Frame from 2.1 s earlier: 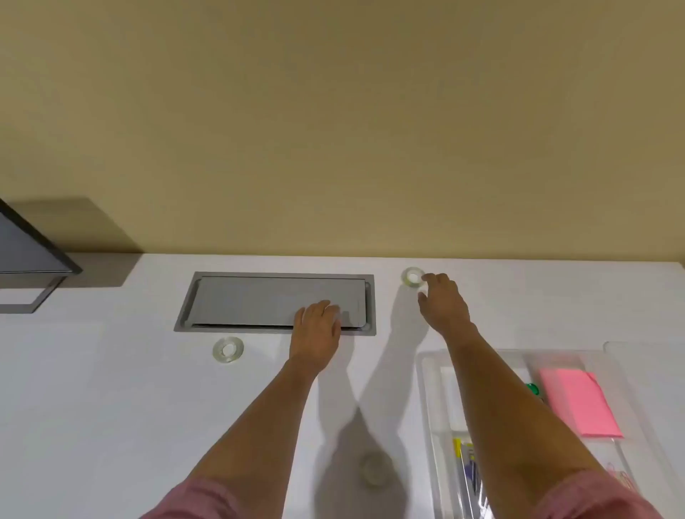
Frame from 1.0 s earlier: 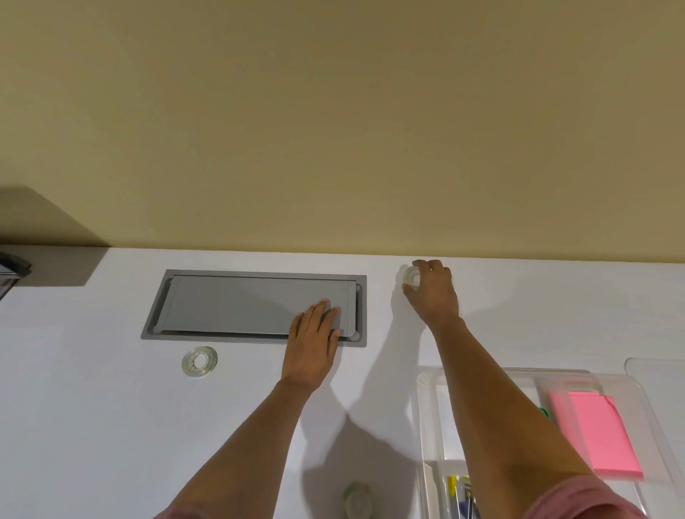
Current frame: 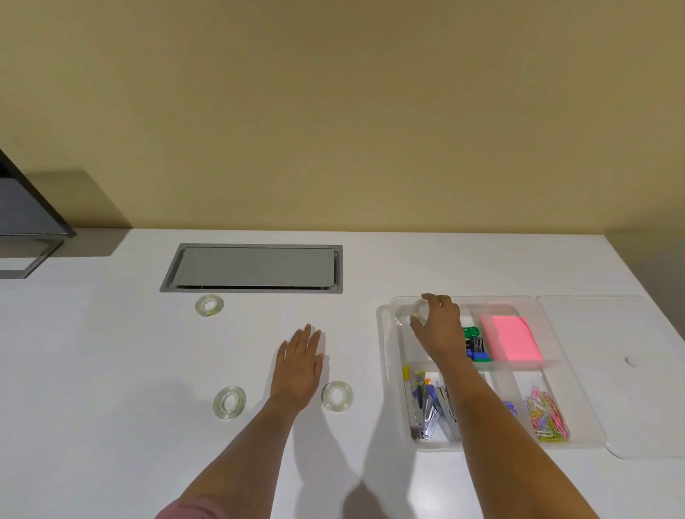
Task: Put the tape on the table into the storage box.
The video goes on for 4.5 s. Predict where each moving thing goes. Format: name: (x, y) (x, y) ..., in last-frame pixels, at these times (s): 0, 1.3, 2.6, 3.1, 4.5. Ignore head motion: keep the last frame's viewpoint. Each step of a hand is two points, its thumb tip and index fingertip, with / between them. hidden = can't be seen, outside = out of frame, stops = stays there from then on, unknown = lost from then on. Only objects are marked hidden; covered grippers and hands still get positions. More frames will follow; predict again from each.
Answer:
clear tape roll: (421, 310) (411, 319) (419, 327) stops
clear tape roll: (337, 396) (337, 396) (334, 393) (362, 337) hidden
left hand: (317, 351)/(315, 326) (311, 361)/(307, 334) (299, 392)/(296, 363) (299, 391)/(297, 363) (299, 374)/(296, 348)
right hand: (416, 318)/(424, 297) (413, 321)/(414, 308) (320, 408)/(330, 373) (355, 346)/(362, 319) (403, 305)/(405, 294)

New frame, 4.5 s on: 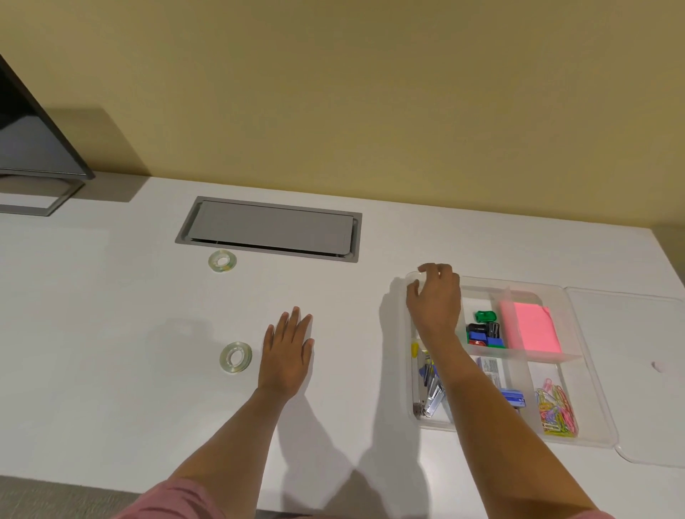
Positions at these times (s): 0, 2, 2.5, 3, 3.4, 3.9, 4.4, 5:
clear tape roll: (222, 260) (267, 227) (353, 254) (418, 288) (432, 320) (430, 321) hidden hidden
left hand: (306, 338)/(305, 313) (311, 305)/(307, 283) (307, 317)/(304, 290) (310, 342)/(304, 313) (314, 364)/(305, 327) (316, 371)/(305, 333) (307, 356)/(301, 329) (224, 341)/(225, 313)
right hand: (420, 281)/(423, 270) (266, 236)/(269, 212) (351, 264)/(362, 243) (411, 294)/(429, 274) (438, 326)/(449, 313) (435, 325)/(448, 311) (419, 298)/(428, 286) (294, 315)/(307, 296)

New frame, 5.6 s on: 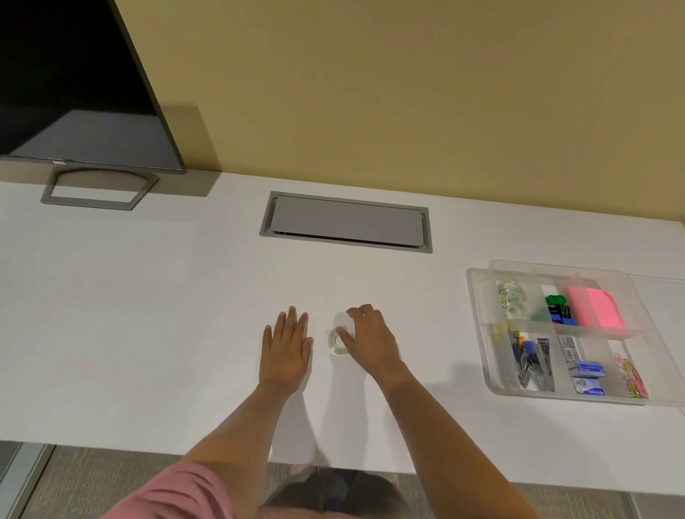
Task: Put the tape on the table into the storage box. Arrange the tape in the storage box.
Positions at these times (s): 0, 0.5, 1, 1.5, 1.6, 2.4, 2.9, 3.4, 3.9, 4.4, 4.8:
clear tape roll: (339, 341) (338, 341) (372, 310) (494, 282) (514, 283) (518, 287) (521, 290) (521, 290) (519, 290) (535, 271) (538, 269)
left hand: (304, 336)/(300, 311) (300, 334)/(294, 307) (318, 333)/(314, 306) (378, 333)/(372, 305) (390, 333)/(383, 306) (430, 332)/(419, 306) (445, 317)/(439, 300) (503, 285)/(502, 274) (519, 293)/(500, 282) (533, 295)/(501, 281) (528, 297)/(497, 275)
right hand: (340, 326)/(349, 310) (330, 354)/(327, 327) (367, 318)/(367, 294) (490, 288)/(501, 269) (507, 289)/(516, 270) (517, 292)/(520, 275) (530, 291)/(531, 278) (545, 281)/(543, 271) (521, 290)/(511, 280) (530, 280)/(530, 274) (531, 279)/(532, 273)

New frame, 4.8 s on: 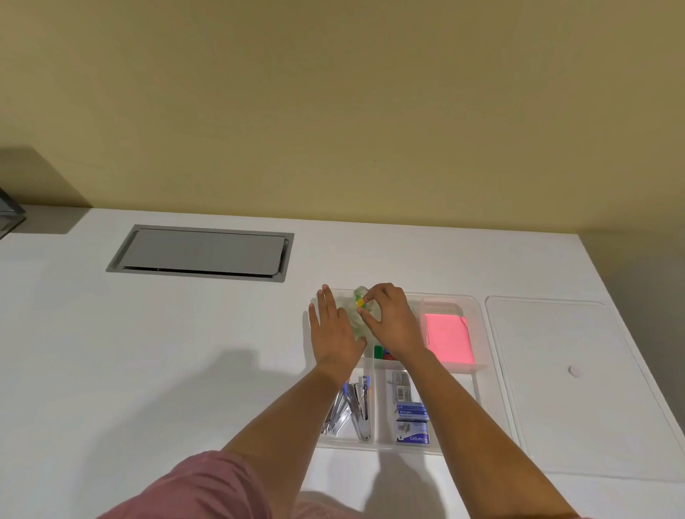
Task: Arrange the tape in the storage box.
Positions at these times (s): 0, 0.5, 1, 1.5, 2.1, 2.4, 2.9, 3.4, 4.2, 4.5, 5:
clear tape roll: (363, 297) (375, 284) (373, 287) (369, 297) (370, 312) (355, 330) (351, 337) hidden hidden hidden hidden
left hand: (364, 328)/(338, 304) (362, 314)/(333, 296) (346, 314)/(329, 299) (355, 330)/(333, 312) (354, 339)/(337, 322) (343, 338)/(333, 329) (327, 326)/(335, 317) (339, 322)/(331, 327) (340, 318)/(331, 320) (339, 316)/(330, 323) (346, 324)/(333, 308)
right hand: (362, 308)/(366, 301) (372, 298)/(375, 290) (372, 301)/(375, 293) (363, 310)/(368, 304) (366, 324)/(365, 291) (354, 344)/(351, 314) (364, 341)/(353, 319) (362, 318)/(362, 315) (360, 318)/(363, 316) (367, 308)/(364, 307) (363, 326)/(362, 313)

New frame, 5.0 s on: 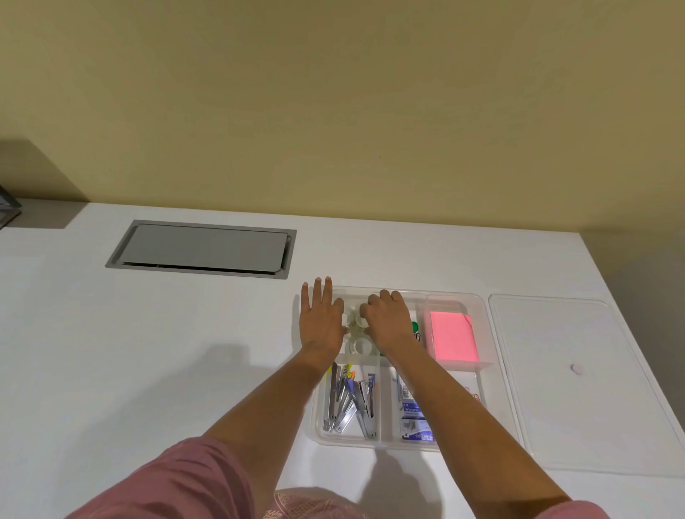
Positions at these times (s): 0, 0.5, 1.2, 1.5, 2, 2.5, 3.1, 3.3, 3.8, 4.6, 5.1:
left hand: (351, 322)/(337, 306) (354, 320)/(344, 302) (337, 327)/(335, 310) (339, 324)/(334, 307) (341, 324)/(332, 304) (346, 327)/(338, 308) (343, 318)/(341, 321) (344, 319)/(341, 323) (341, 316)/(338, 312) (337, 314)/(334, 302) (331, 323)/(331, 312)
right hand: (368, 324)/(367, 310) (363, 318)/(363, 305) (357, 343)/(349, 334) (358, 344)/(349, 332) (356, 342)/(349, 329) (358, 334)/(352, 314) (378, 320)/(370, 318) (379, 320)/(372, 319) (377, 317)/(369, 307) (379, 316)/(368, 301) (380, 331)/(375, 314)

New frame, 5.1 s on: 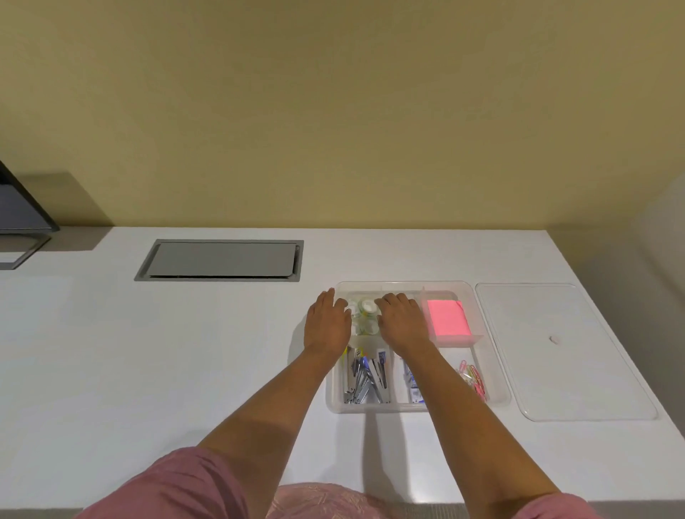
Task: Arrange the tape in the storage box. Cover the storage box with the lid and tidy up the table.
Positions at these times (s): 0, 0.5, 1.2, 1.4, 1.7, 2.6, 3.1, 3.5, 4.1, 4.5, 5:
clear plastic box lid: (555, 344) (555, 344) (555, 344) (556, 347) (574, 341) (481, 292) (435, 355) (409, 317) (412, 339) stops
left hand: (345, 307)/(343, 301) (407, 311)/(408, 305) (532, 356)/(499, 339) (534, 351)/(497, 343) (532, 312)/(512, 319) (425, 262)/(400, 238) (370, 266)/(370, 284) (340, 272)/(344, 283) (337, 307)/(331, 316) (337, 298)/(346, 316) (331, 288)/(341, 295)
right hand: (387, 313)/(381, 301) (465, 318)/(463, 306) (642, 372)/(637, 366) (641, 373)/(634, 369) (667, 345)/(648, 364) (544, 272)/(535, 264) (459, 277)/(448, 268) (467, 274)/(484, 261) (487, 316)/(492, 324) (486, 297)/(476, 308) (469, 284)/(466, 298)

